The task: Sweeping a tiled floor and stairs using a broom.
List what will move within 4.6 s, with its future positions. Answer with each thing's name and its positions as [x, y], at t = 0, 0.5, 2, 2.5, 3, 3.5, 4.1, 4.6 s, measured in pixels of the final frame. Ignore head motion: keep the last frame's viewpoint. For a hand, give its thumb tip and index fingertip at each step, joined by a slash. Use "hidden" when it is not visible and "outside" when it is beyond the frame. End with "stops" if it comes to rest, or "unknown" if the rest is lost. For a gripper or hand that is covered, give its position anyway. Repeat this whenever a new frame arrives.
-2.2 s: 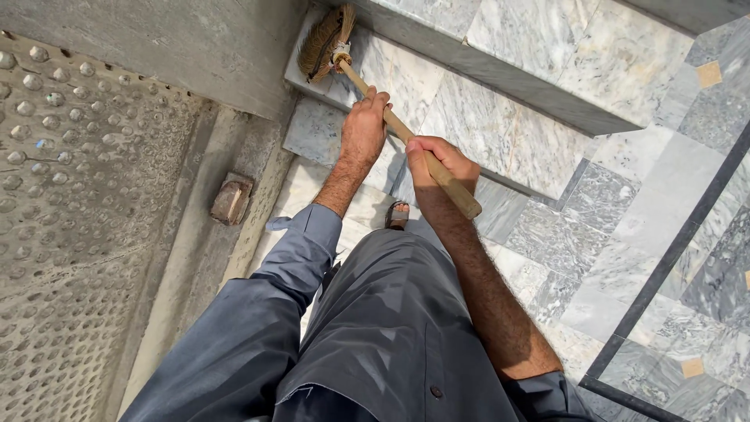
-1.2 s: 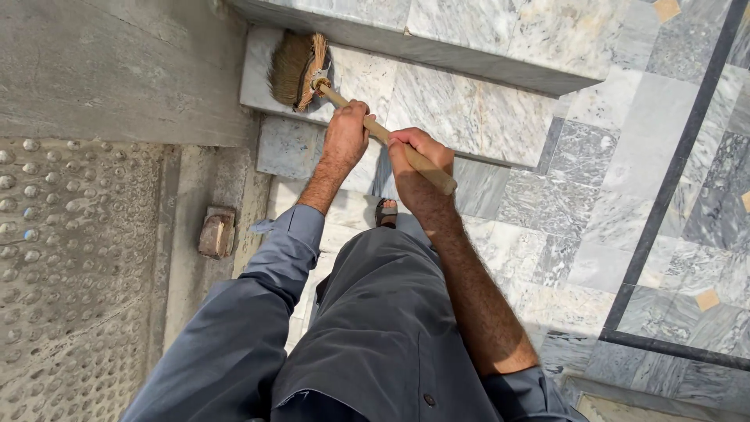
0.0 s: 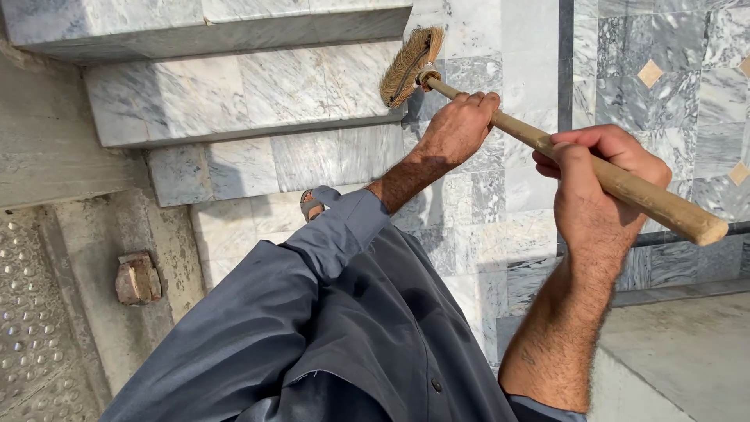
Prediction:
wooden-handled broom: [516, 128] [433, 122] outside outside outside outside outside [467, 33]
left hand: [489, 118]/[491, 104] [420, 120]/[423, 110] outside outside outside outside outside [421, 21]/[438, 1]
right hand: [572, 143]/[556, 139] [467, 136]/[461, 133] outside outside outside outside outside [573, 58]/[545, 58]

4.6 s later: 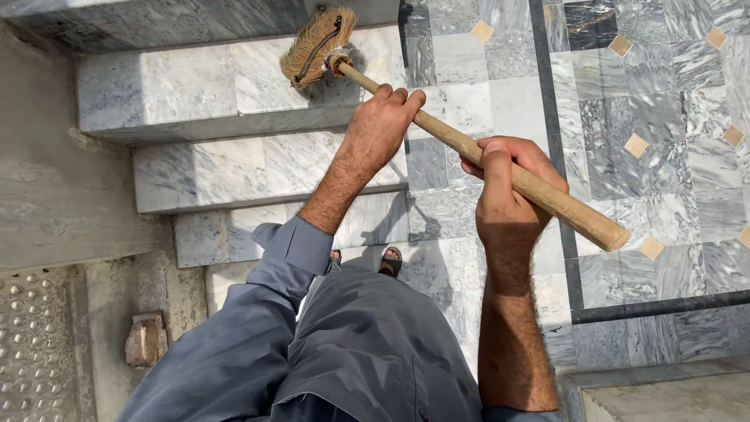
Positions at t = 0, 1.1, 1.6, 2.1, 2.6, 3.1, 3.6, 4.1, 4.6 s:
wooden-handled broom: [431, 124] [510, 114] [308, 115] [120, 92] [246, 74] [455, 106] [447, 194] [411, 216] [480, 218]
left hand: [402, 114]/[414, 100] [494, 107]/[510, 96] [302, 112]/[308, 101] [126, 97]/[127, 88] [247, 78]/[253, 70] [441, 101]/[460, 90] [419, 185]/[425, 178] [382, 219]/[388, 211] [457, 215]/[467, 208]
right hand: [499, 144]/[481, 144] [558, 137]/[551, 138] [341, 120]/[334, 124] [120, 82]/[130, 88] [260, 53]/[269, 63] [497, 111]/[493, 121] [524, 211]/[510, 215] [460, 208]/[452, 213] [535, 239]/[524, 242]

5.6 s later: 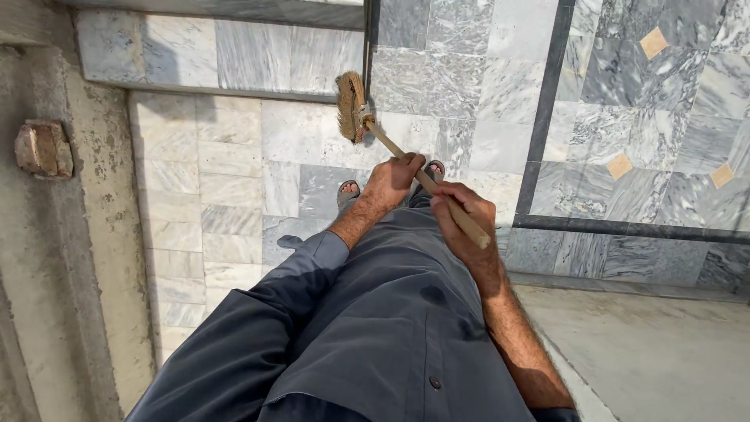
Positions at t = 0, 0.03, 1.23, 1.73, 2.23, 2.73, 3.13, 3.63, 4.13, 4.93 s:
wooden-handled broom: [396, 151] [392, 154] [295, 46] [452, 64] [450, 131] [317, 163] [189, 143] [222, 132] [372, 148] [437, 199]
left hand: [411, 175]/[418, 164] [404, 172]/[410, 162] [331, 83]/[336, 61] [473, 95]/[480, 80] [466, 155]/[455, 138] [351, 170]/[332, 174] [227, 154]/[214, 159] [264, 147]/[261, 150] [413, 172]/[406, 176] [462, 210]/[453, 205]
right hand: [433, 200]/[433, 190] [428, 201]/[427, 189] [341, 70]/[336, 64] [527, 90]/[518, 83] [532, 149]/[523, 140] [367, 193]/[359, 182] [214, 174]/[214, 163] [234, 155]/[235, 148] [402, 183]/[399, 176] [504, 237]/[492, 222]

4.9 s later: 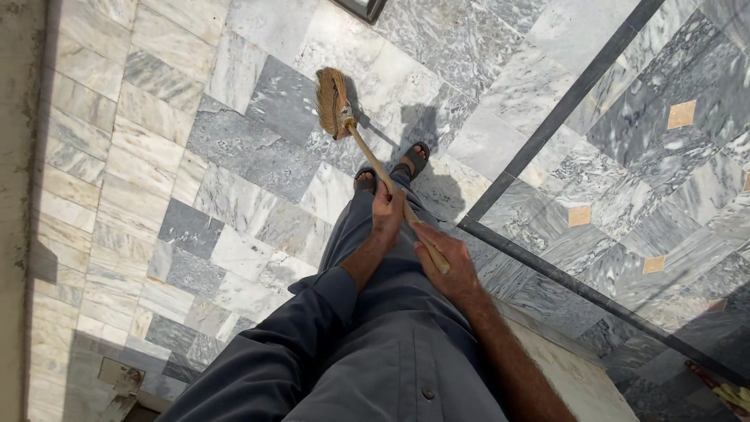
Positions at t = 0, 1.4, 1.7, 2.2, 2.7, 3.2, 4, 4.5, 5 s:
wooden-handled broom: [375, 165] [594, 150] [624, 135] outside outside outside [713, 87] outside outside
left hand: [403, 189]/[397, 179] [601, 167]/[589, 164] [619, 144]/[615, 151] [736, 45]/[731, 50] outside outside [639, 127]/[626, 126] outside [713, 31]/[704, 14]
right hand: [416, 244]/[412, 223] [673, 210]/[669, 195] [692, 174]/[685, 163] outside outside outside [677, 96]/[666, 86] outside [745, 5]/outside

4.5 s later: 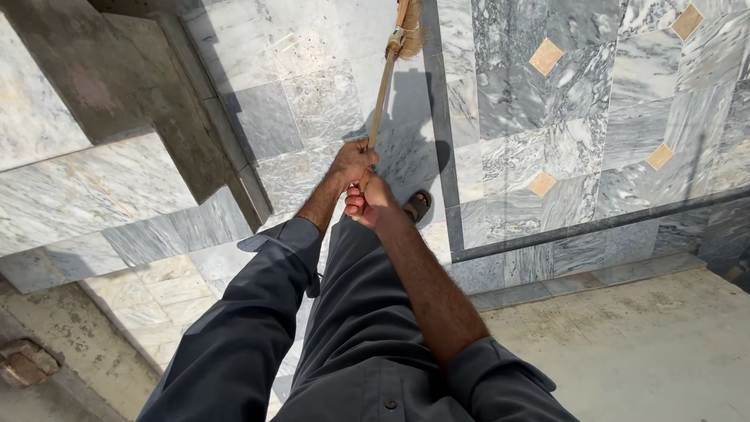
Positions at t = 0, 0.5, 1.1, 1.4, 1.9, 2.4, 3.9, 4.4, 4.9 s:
wooden-handled broom: [381, 100] [450, 104] outside outside [338, 98] outside outside outside outside
left hand: [377, 158]/[372, 144] [430, 169]/[423, 143] [377, 58]/[362, 49] [408, 14]/[381, 9] [388, 58]/[394, 66] outside outside outside outside
right hand: [362, 173]/[358, 183] [417, 180]/[400, 193] [381, 69]/[379, 93] [406, 19]/[424, 51] [401, 55]/[418, 58] outside outside outside outside

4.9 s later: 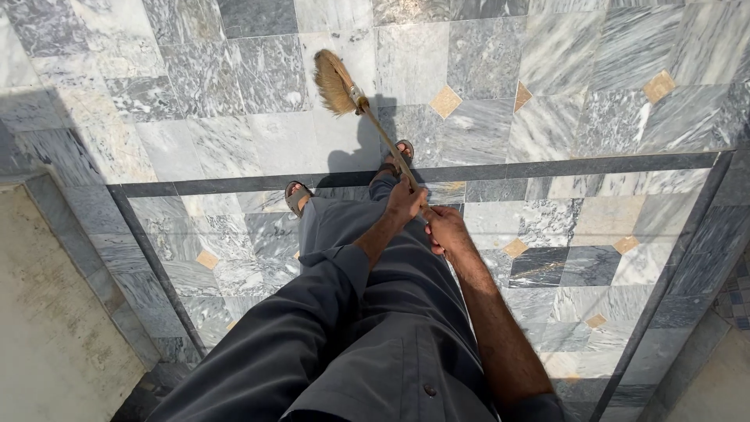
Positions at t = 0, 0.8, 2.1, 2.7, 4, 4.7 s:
wooden-handled broom: [389, 144] [216, 86] [372, 61] [592, 27] [516, 114] outside
left hand: [427, 189]/[422, 189] [278, 127]/[253, 119] [406, 143]/[400, 131] [540, 120]/[540, 77] [430, 118]/[443, 107] [481, 44]/[492, 15]
right hand: [422, 214]/[415, 221] [285, 142]/[288, 151] [392, 159]/[383, 163] [523, 132]/[508, 134] [437, 87]/[427, 78] [481, 36]/[462, 25]

